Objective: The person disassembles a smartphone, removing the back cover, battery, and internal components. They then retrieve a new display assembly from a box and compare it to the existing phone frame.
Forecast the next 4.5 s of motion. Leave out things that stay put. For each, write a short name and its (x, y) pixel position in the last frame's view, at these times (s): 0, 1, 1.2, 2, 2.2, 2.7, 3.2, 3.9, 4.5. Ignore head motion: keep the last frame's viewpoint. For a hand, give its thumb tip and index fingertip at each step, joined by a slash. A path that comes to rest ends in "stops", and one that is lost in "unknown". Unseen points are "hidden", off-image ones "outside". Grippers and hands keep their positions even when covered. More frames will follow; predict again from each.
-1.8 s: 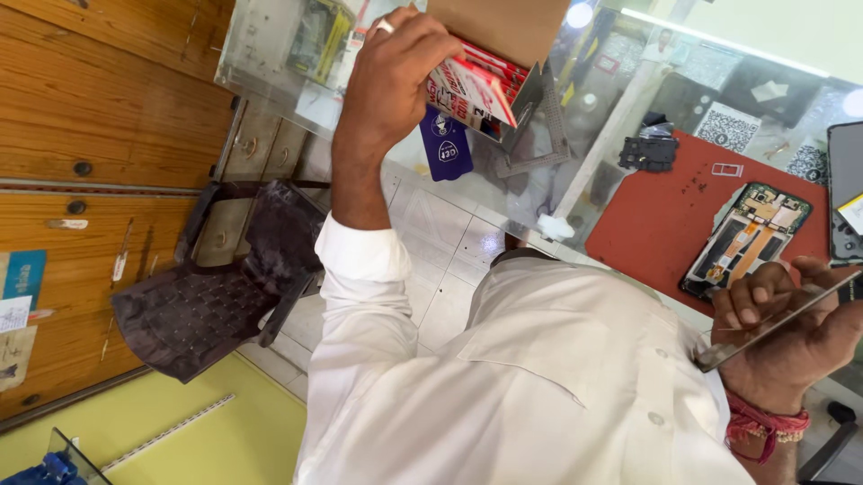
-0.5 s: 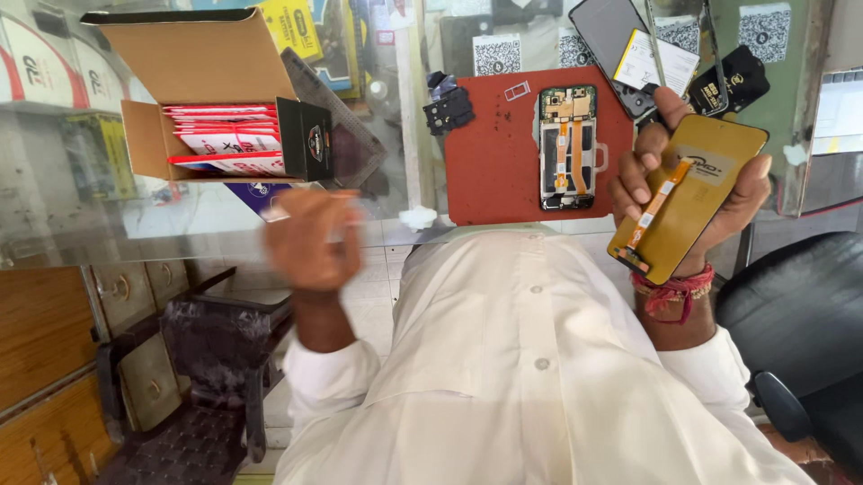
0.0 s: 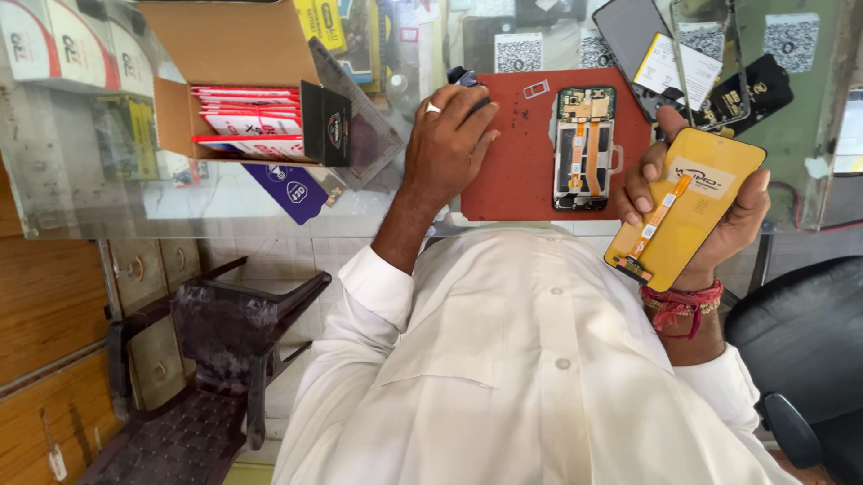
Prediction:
yellow-backed display assembly: (684, 207) (687, 205) (671, 199) (483, 166) (445, 157) (431, 160) (423, 163) stops
opened phone frame with circuitry: (584, 148) (584, 148) (584, 148) (576, 143) (584, 139) (551, 169) (508, 188) stops
black plastic inner phone covers: (465, 84) (456, 101) stops
left hand: (496, 134)/(495, 103) (525, 155)/(517, 75) (528, 164)/(514, 101) (480, 187)/(482, 170) (447, 179)/(445, 161) (435, 182)/(433, 162) (424, 182)/(423, 164) stops
right hand: (777, 174)/(665, 127) (777, 173)/(678, 128) (751, 160)/(655, 124) (538, 153)/(612, 84) (546, 166)/(632, 99) (547, 200)/(588, 108) (527, 160)/(527, 119) (540, 93)/(546, 88) (526, 128)/(522, 92)

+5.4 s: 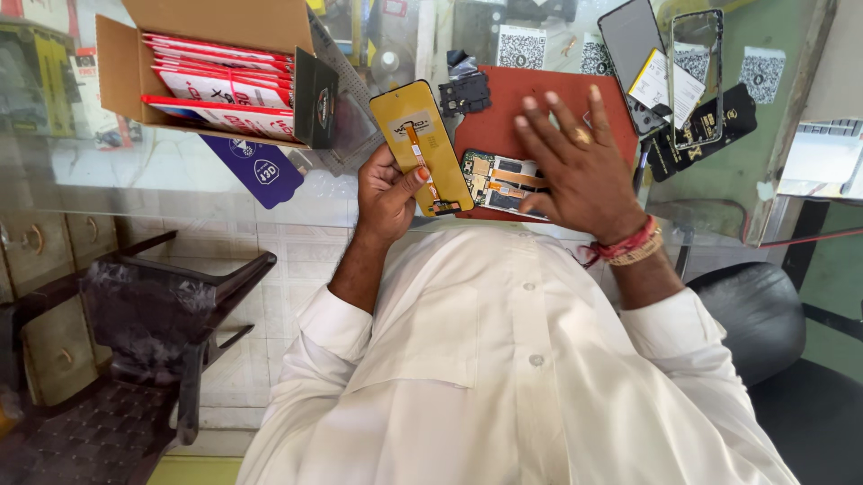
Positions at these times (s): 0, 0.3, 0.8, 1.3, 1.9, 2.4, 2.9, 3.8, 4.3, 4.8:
right hand: (510, 207)/(520, 114) (504, 210)/(521, 116) (508, 178)/(534, 88) (534, 190)/(560, 112) (535, 181)/(562, 107) (537, 185)/(561, 107) (540, 167)/(566, 102) (596, 140)/(604, 127) (587, 121)/(606, 123) (562, 54)/(562, 48)

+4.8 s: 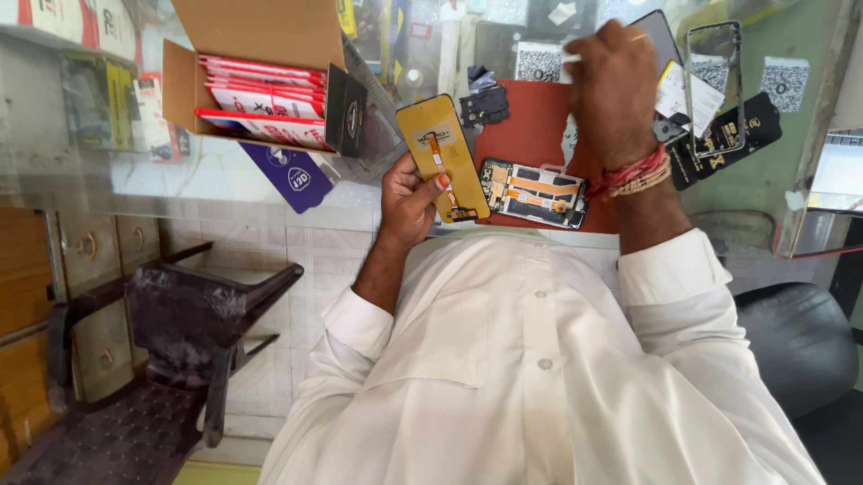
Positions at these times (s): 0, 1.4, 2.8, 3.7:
yellow-backed display assembly: (442, 159) (469, 157) (444, 152) (484, 155)
opened phone frame with circuitry: (533, 194) (533, 194) (543, 149) (554, 118)
black plastic inner phone covers: (484, 104) (581, 54) (713, 64) (713, 64)
left hand: (443, 177)/(442, 155) (466, 174)/(466, 150) (441, 168)/(441, 149) (482, 175)/(482, 157)
right hand: (571, 59)/(571, 54) (566, 76)/(602, 28) (544, 182)/(591, 119) (574, 152)/(594, 124)

